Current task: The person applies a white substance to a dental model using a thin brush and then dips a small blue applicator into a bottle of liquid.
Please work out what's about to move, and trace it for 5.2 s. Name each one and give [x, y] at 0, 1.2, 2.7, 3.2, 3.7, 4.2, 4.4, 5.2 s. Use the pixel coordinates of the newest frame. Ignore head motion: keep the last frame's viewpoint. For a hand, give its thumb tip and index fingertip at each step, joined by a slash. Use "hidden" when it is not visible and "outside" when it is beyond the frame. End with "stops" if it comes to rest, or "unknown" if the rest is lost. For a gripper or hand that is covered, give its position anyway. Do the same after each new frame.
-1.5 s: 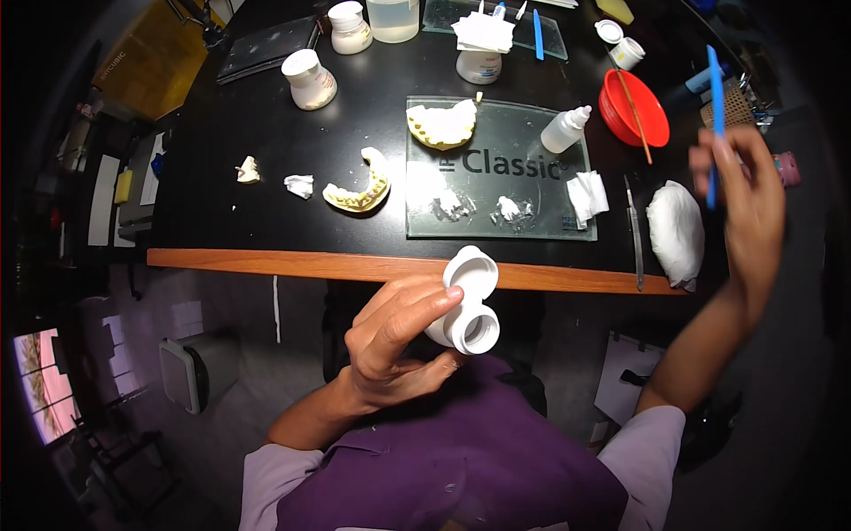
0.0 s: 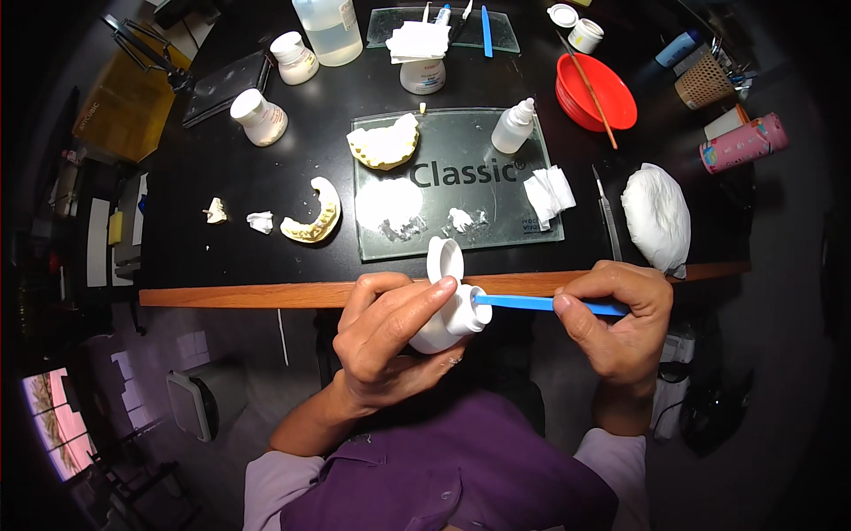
blue plastic spatula: [539, 304] [543, 307] [531, 312] [568, 279] [541, 261] [550, 266] [573, 294] [543, 321]
left hand: [457, 328]/[455, 275] [462, 329]/[450, 274] [451, 330]/[444, 278] [454, 330]/[436, 275] [455, 331]/[433, 273] [451, 331]/[434, 272] [450, 333]/[440, 272] [453, 334]/[455, 285]
right hand: [560, 297]/[565, 301] [568, 299]/[572, 302] [558, 312]/[560, 312] [581, 284]/[582, 286] [548, 285]/[555, 274] [559, 288]/[565, 281] [582, 306]/[591, 302] [561, 314]/[563, 322]

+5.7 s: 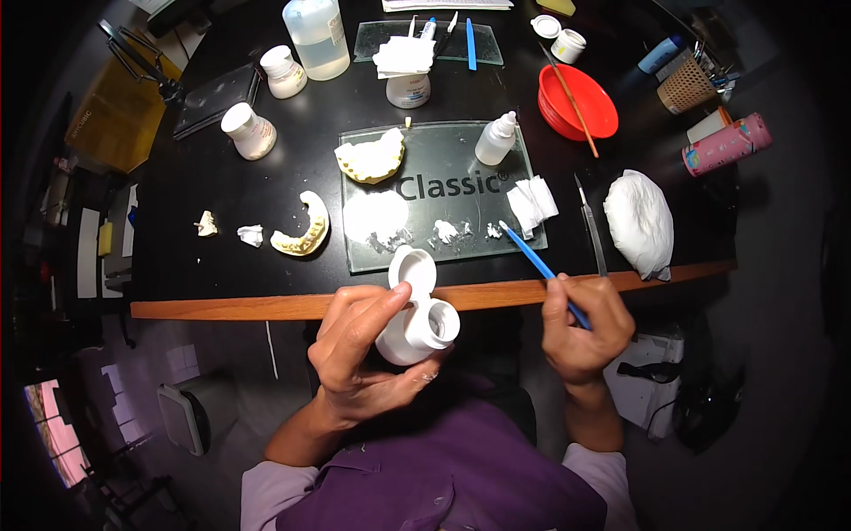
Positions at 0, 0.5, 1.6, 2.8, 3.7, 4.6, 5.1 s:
white flip-top powder bottle: [419, 327] [403, 338] [422, 330] [417, 320] [389, 319] [470, 35] [476, 88]
blue plastic spatula: [545, 272] [528, 271] [525, 330] [542, 295] [530, 269] [536, 272] [529, 272]
left hand: [440, 345]/[406, 281] [433, 363]/[372, 265] [434, 351]/[389, 263] [430, 342]/[388, 260] [427, 347]/[344, 240] [483, 63]/[478, 10] [475, 90]/[484, 57]
right hand: [549, 281]/[558, 277] [532, 291]/[540, 284] [545, 323]/[549, 329] [560, 292]/[565, 298] [533, 285]/[543, 284] [539, 277]/[550, 281] [533, 281]/[542, 285]

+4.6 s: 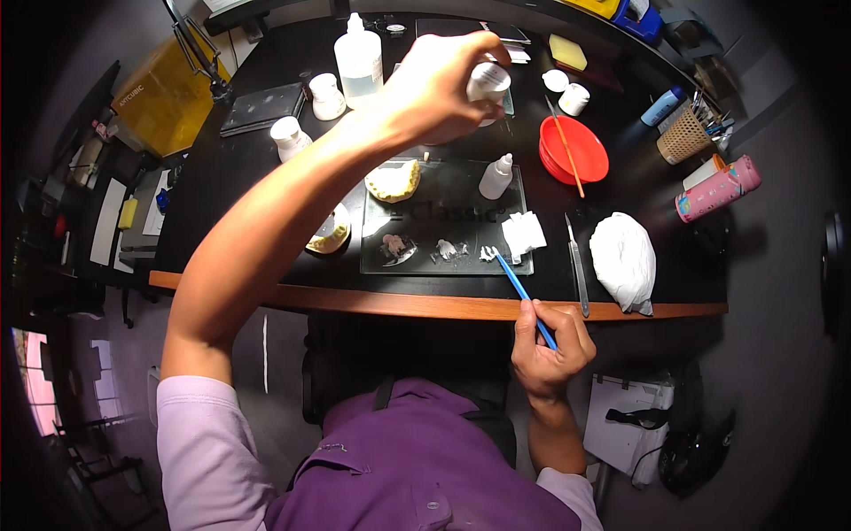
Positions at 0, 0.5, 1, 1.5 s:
white flip-top powder bottle: [487, 88] [490, 135] [490, 130] [497, 115]
left hand: [494, 113]/[495, 67] [488, 136]/[499, 107] [474, 128]/[484, 110] [501, 187]/[496, 154]

